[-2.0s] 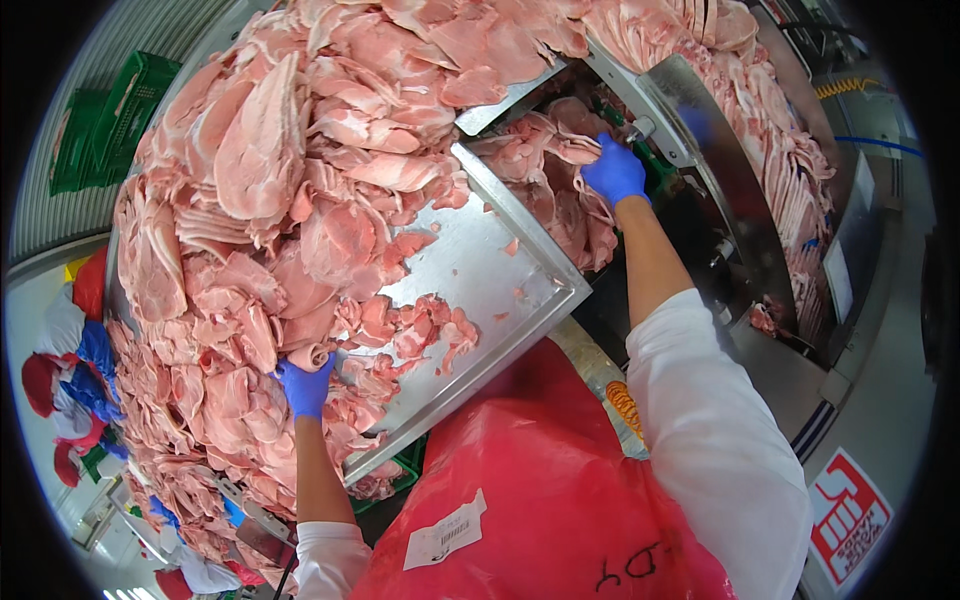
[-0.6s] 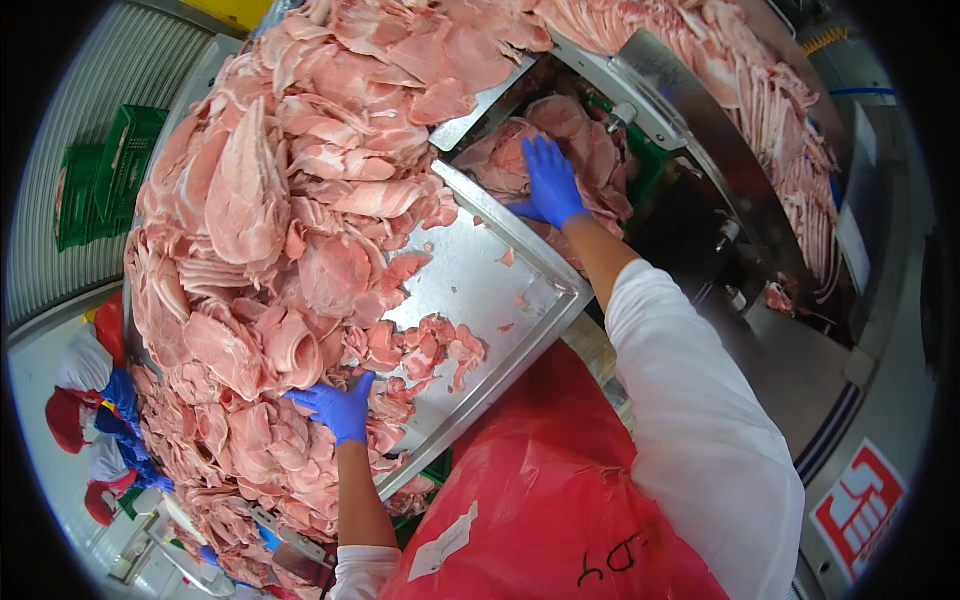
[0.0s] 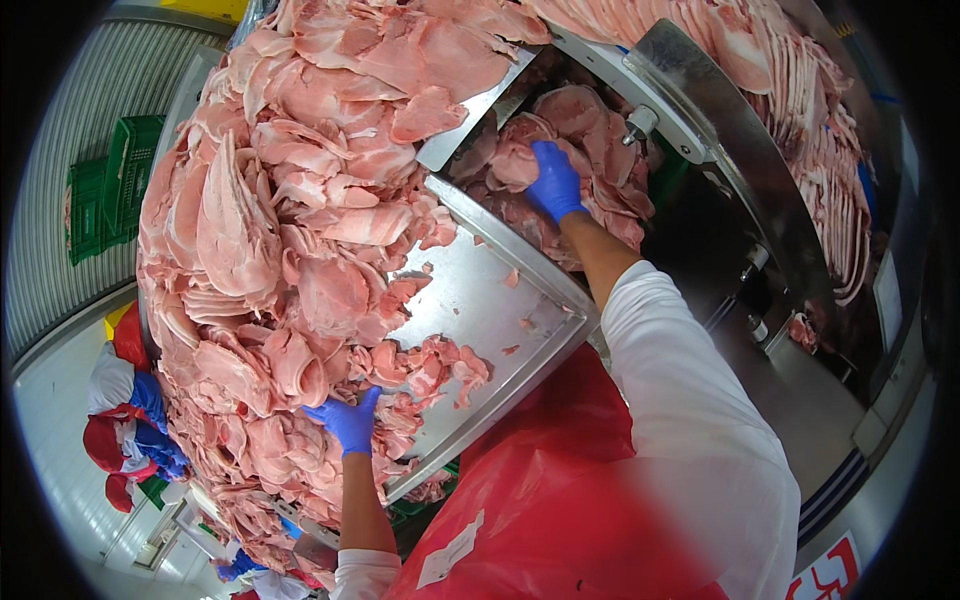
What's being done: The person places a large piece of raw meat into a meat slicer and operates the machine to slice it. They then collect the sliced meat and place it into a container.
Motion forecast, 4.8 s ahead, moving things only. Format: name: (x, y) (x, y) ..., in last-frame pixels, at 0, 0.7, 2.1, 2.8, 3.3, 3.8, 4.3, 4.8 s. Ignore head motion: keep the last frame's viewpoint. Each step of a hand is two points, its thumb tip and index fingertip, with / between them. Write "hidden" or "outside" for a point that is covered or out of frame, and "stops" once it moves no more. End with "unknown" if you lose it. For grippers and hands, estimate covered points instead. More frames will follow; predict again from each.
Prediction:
handful of round meat slices: (518, 154) (541, 211) (243, 425) (221, 410) (221, 410) hidden hidden hidden
stack of broad meat slices: (333, 295) (333, 295) (333, 295) (262, 340) (255, 451) (249, 465) stops
stack of oval meat slices: (237, 225) (237, 225) (237, 225) (237, 225) (237, 225) (237, 225) (275, 207) (336, 298)
left hand: (375, 390)/(302, 390) (391, 366)/(327, 366) (278, 402)/(246, 427) (393, 469)/(357, 491) (398, 454)/(363, 470) (351, 455)/(338, 457) (350, 381)/(303, 388) (298, 342)/(287, 339)
right hand: (516, 183)/(530, 148) (592, 207)/(603, 153) (268, 408)/(225, 402) (266, 337)/(251, 294) (273, 438)/(269, 397) (289, 306)/(281, 274) (252, 206)/(248, 149) (368, 244)/(394, 193)

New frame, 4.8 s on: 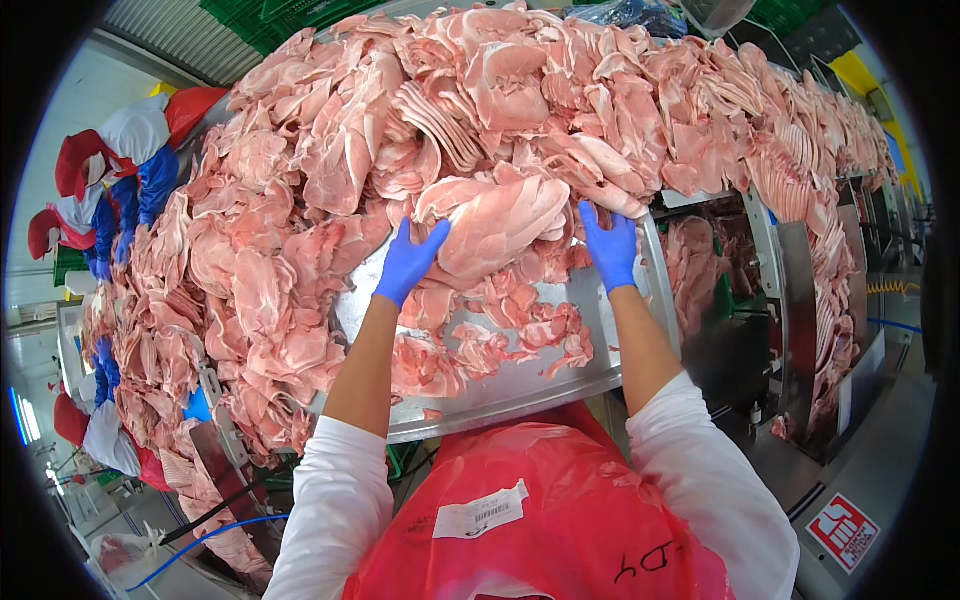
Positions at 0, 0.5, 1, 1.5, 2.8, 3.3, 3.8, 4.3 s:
stack of oval meat slices: (495, 225) (462, 232) (184, 250) hidden hidden hidden hidden hidden
bunch of pink meat slices: hidden hidden hidden (704, 251) (672, 246) (673, 212) hidden hidden
left hand: (445, 226)/(403, 220) (423, 230)/(445, 217) (195, 287)/(189, 279) (529, 379)/(539, 336) (495, 225)/(486, 201) (518, 223)/(499, 198) (502, 220)/(489, 199) (489, 220)/(477, 197)
right hand: (578, 210)/(609, 198) (504, 214)/(516, 198) (218, 271)/(239, 243) (645, 258)/(646, 267) (674, 250)/(687, 245) (665, 231)/(671, 213) (507, 207)/(524, 196) (670, 282)/(711, 281)

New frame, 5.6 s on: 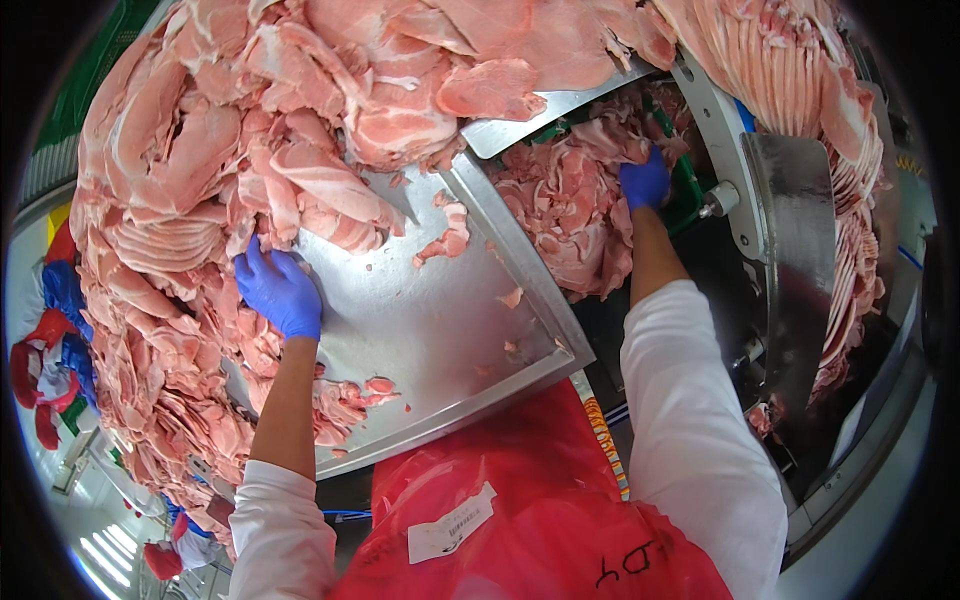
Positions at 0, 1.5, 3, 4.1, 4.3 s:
small handful of meat slices: (630, 145) (138, 412) hidden hidden hidden
left hand: (278, 251)/(255, 236) (304, 359)/(295, 332) (366, 239)/(317, 212) (364, 274)/(326, 241) (374, 280)/(335, 245)
right hand: (628, 162)/(648, 148) (171, 412)/(154, 389) (614, 219)/(623, 212) (358, 390)/(378, 370) (624, 293)/(644, 294)

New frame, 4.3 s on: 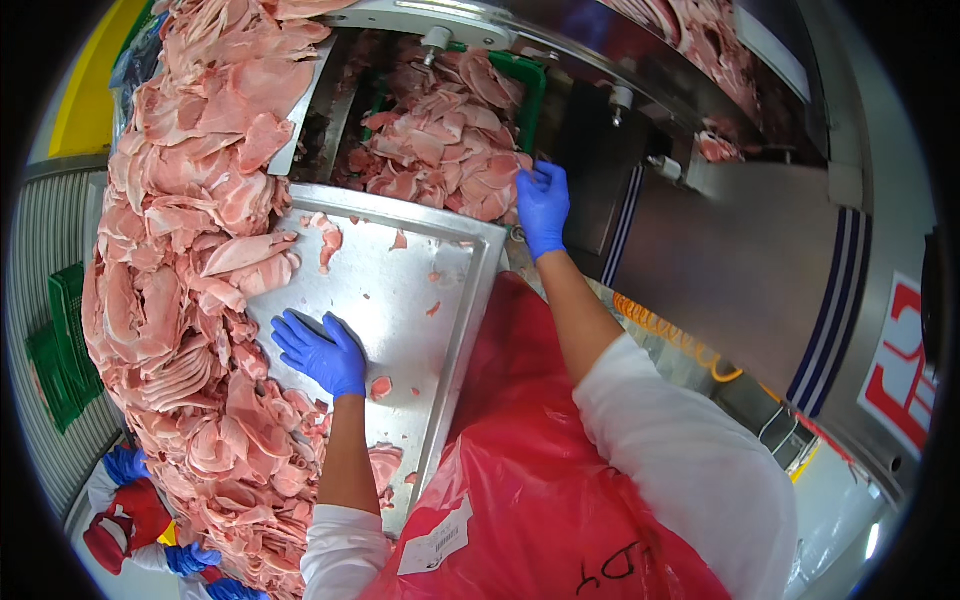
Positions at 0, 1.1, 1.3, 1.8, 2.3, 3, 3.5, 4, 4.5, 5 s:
thick folded bunch of meat slices: (492, 183) (478, 167) (490, 168) (396, 126) (206, 439) stops
loose clump of meat slices: hidden hidden hidden hidden hidden (387, 141) (387, 141) (382, 159) (393, 149) (125, 462)
left hand: (328, 317)/(287, 313) (331, 330)/(286, 320) (334, 323)/(287, 316) (331, 309)/(286, 306) (338, 285)/(297, 281) (326, 314)/(281, 309) (321, 322)/(276, 315) (321, 323)/(276, 316) (328, 308)/(285, 306) (325, 288)/(282, 285)
right hand: (515, 177)/(536, 164) (488, 182)/(501, 160) (494, 186)/(503, 155) (397, 164)/(384, 129) (202, 512)/(185, 502) (428, 180)/(428, 128) (409, 198)/(396, 141) (419, 166)/(416, 147) (460, 98)/(440, 105) (138, 374)/(137, 346)

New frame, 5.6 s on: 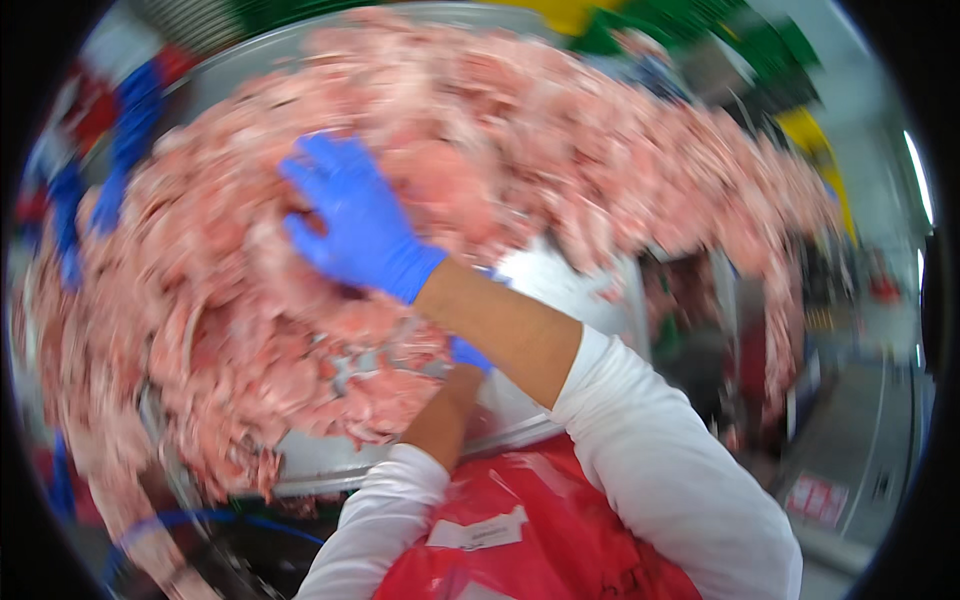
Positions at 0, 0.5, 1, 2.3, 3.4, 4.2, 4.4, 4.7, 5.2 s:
bunch of long meat slices: hidden (626, 318) (605, 305) (653, 309) (311, 155) hidden hidden hidden hidden
left hand: (515, 322)/(505, 288) (529, 302)/(509, 258) (524, 274)/(500, 233) (540, 269)/(520, 230) (498, 329)/(482, 288) (495, 279)/(474, 247) stops
right hand: (309, 218)/(311, 172) (637, 336)/(643, 342) (605, 316)/(625, 284) (663, 329)/(681, 324) (362, 258)/(374, 224) (620, 298)/(653, 285) (616, 295)/(644, 286) (629, 293)/(644, 293) (586, 353)/(607, 320)

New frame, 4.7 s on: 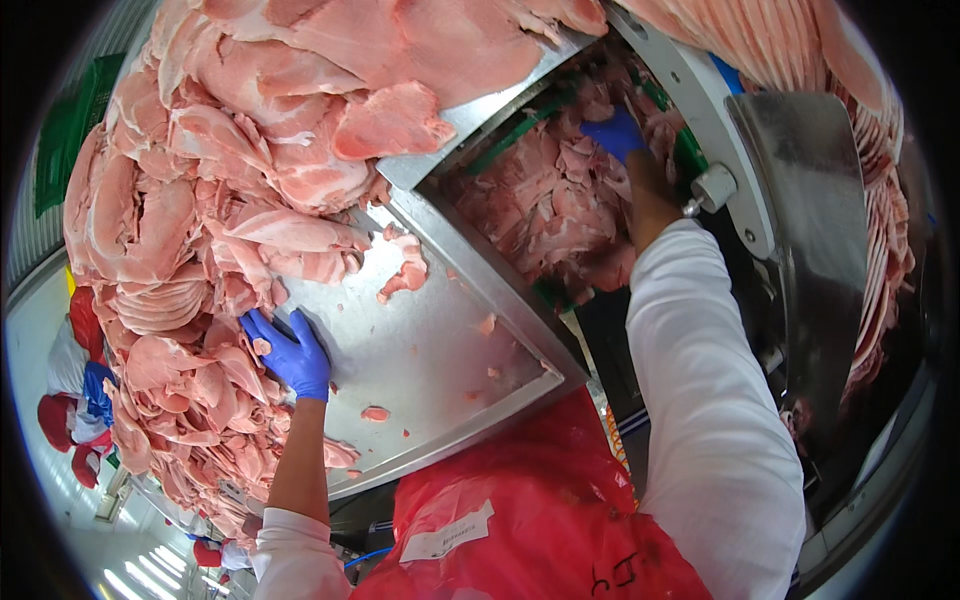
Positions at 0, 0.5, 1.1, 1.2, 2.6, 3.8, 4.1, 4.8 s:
ragged bunch of meat slices: hidden hidden hidden hidden (622, 193) (611, 188) (619, 185) (594, 175)
right hand: (571, 121)/(611, 98) (545, 243)/(555, 182) (572, 192)/(580, 178) (581, 194)/(594, 185) (630, 235)/(646, 235) (574, 216)/(595, 219) (591, 218)/(604, 223) (587, 271)/(612, 217)

